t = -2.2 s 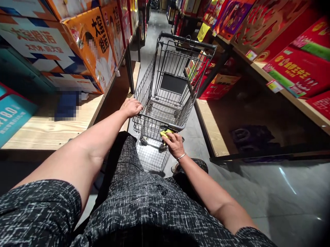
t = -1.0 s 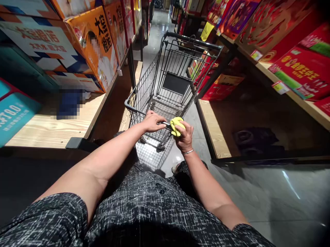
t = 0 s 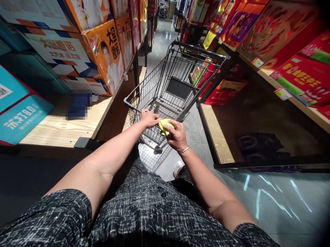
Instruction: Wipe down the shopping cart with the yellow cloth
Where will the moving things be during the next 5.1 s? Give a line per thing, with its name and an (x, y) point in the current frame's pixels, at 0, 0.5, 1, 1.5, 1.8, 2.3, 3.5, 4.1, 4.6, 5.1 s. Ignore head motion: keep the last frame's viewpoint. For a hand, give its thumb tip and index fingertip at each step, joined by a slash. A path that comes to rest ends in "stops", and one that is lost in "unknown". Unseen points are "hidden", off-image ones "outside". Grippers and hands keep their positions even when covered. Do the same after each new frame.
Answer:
black wire shopping cart: (169, 97) (170, 96) (175, 97) (185, 100) (190, 103) (192, 105) (187, 105) (190, 107) (189, 107) (187, 107)
yellow cloth: (166, 126) (183, 108) (179, 116) (176, 117) (162, 143) (186, 117) (152, 135) (173, 121) (164, 135) (193, 114)
left hand: (161, 118)/(155, 123) (162, 118)/(155, 123) (161, 119)/(154, 122) (165, 120)/(158, 125) (163, 118)/(157, 123) (162, 119)/(155, 122) (158, 112)/(163, 113) (158, 120)/(158, 121) (154, 117)/(147, 121) (151, 113)/(150, 118)
right hand: (168, 132)/(163, 126) (186, 113)/(179, 108) (180, 115)/(176, 116) (175, 126)/(173, 118) (165, 148)/(160, 144) (179, 124)/(179, 117) (153, 140)/(150, 140) (174, 124)/(170, 122) (166, 141)/(161, 141) (192, 122)/(189, 113)

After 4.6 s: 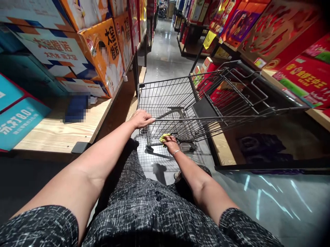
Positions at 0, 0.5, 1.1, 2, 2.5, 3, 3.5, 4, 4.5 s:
yellow cloth: (165, 138) (195, 117) (154, 119) (164, 117) (187, 119) (189, 122) (192, 126) (171, 140) (226, 125)
left hand: (155, 120)/(147, 124) (151, 116)/(150, 121) (149, 113)/(147, 118) (161, 118)/(161, 119) (159, 111)/(156, 118) (158, 112)/(154, 117) (159, 115)/(152, 119) (158, 114)/(151, 119) (154, 113)/(154, 106)
right hand: (166, 143)/(162, 143) (194, 125)/(191, 116) (159, 124)/(153, 117) (167, 123)/(163, 114) (186, 127)/(182, 121) unknown

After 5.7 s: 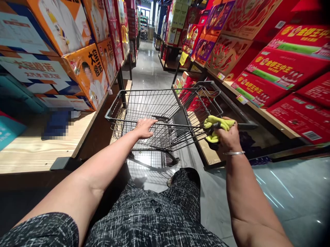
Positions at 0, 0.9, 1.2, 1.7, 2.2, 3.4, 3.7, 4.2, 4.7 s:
black wire shopping cart: (168, 120) (165, 116) (164, 116) (167, 114) (167, 116) (166, 114) (168, 114) (169, 111) (172, 113)
yellow cloth: hidden (195, 123) (178, 124) (165, 136) (188, 131) (202, 122) (251, 119) (224, 114) (210, 124)
left hand: (153, 132)/(158, 121) (150, 129)/(154, 118) (147, 126)/(149, 116) (145, 124)/(147, 115) (162, 127)/(165, 116) (168, 123)/(166, 118) (170, 124)/(166, 118) (172, 122)/(167, 113) (170, 121)/(171, 112)

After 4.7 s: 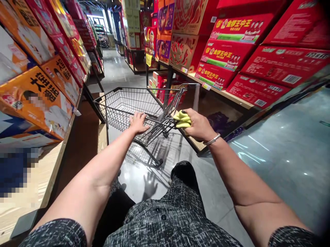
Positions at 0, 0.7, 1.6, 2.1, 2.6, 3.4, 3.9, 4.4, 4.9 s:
black wire shopping cart: (147, 118) (145, 120) (140, 119) (135, 120) (133, 123) (135, 123) (131, 123) (134, 120) (132, 122)
yellow cloth: (182, 119) (159, 98) (186, 98) (124, 106) (157, 119) (127, 138) (139, 133) (187, 129) (149, 135)
left hand: (150, 126)/(148, 116) (154, 122)/(154, 123) (136, 125)/(140, 127) (134, 126)/(138, 127) (117, 129)/(120, 134) (106, 123)/(121, 123) (89, 123)/(98, 136) (108, 136)/(108, 136) (130, 142)/(130, 133)
right hand: (183, 125)/(180, 115) (159, 106)/(154, 95) (185, 102)/(185, 102) (126, 112)/(119, 105) (163, 120)/(158, 120) (132, 142)/(121, 138) (143, 143)/(136, 144) (187, 134)/(182, 129) (153, 139)/(143, 137)

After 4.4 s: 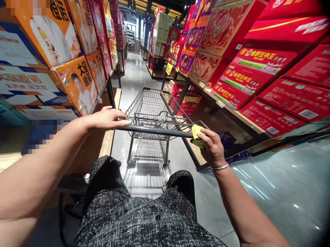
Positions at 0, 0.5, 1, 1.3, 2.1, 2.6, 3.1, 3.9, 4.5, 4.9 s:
black wire shopping cart: (154, 117) (151, 117) (147, 117) (147, 117) (147, 117) (150, 117) (155, 117) (152, 118) (147, 115) (157, 116)
yellow cloth: (199, 136) (164, 132) (184, 142) (177, 127) (170, 122) (170, 121) (147, 112) (140, 117) (156, 117) (162, 117)
left hand: (131, 124)/(127, 125) (146, 134)/(147, 127) (128, 114)/(125, 119) (125, 109)/(120, 115) (166, 144)/(166, 134) (136, 117)/(137, 124) (140, 120)/(134, 122) (134, 114)/(135, 121) (130, 114)/(126, 118) (122, 108)/(120, 110)
right hand: (197, 140)/(195, 135) (167, 136)/(159, 132) (187, 147)/(181, 141) (177, 129)/(176, 123) (169, 122)/(172, 117) (170, 124)/(175, 111) (147, 114)/(148, 108) (137, 122)/(141, 115) unknown

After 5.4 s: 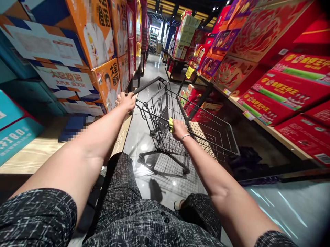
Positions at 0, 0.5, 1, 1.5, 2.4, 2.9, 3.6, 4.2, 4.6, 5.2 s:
black wire shopping cart: (183, 132) (178, 139) (174, 142) (173, 145) (171, 146) (172, 145) (170, 141) (170, 135) (170, 132) (172, 129)
yellow cloth: (171, 123) (160, 124) (165, 125) (160, 123) (159, 118) (161, 123) (163, 115) (158, 131) (171, 98) (158, 128)
left hand: (135, 98)/(134, 97) (153, 115)/(158, 111) (159, 123)/(158, 124) (155, 120)/(154, 119) (155, 117)/(156, 122) (156, 118)/(157, 121) (152, 119)/(152, 110) (151, 122)/(153, 110) (150, 122)/(154, 110) (150, 120)/(154, 108)
right hand: (173, 130)/(171, 124) (160, 132)/(160, 124) (166, 130)/(164, 121) unknown

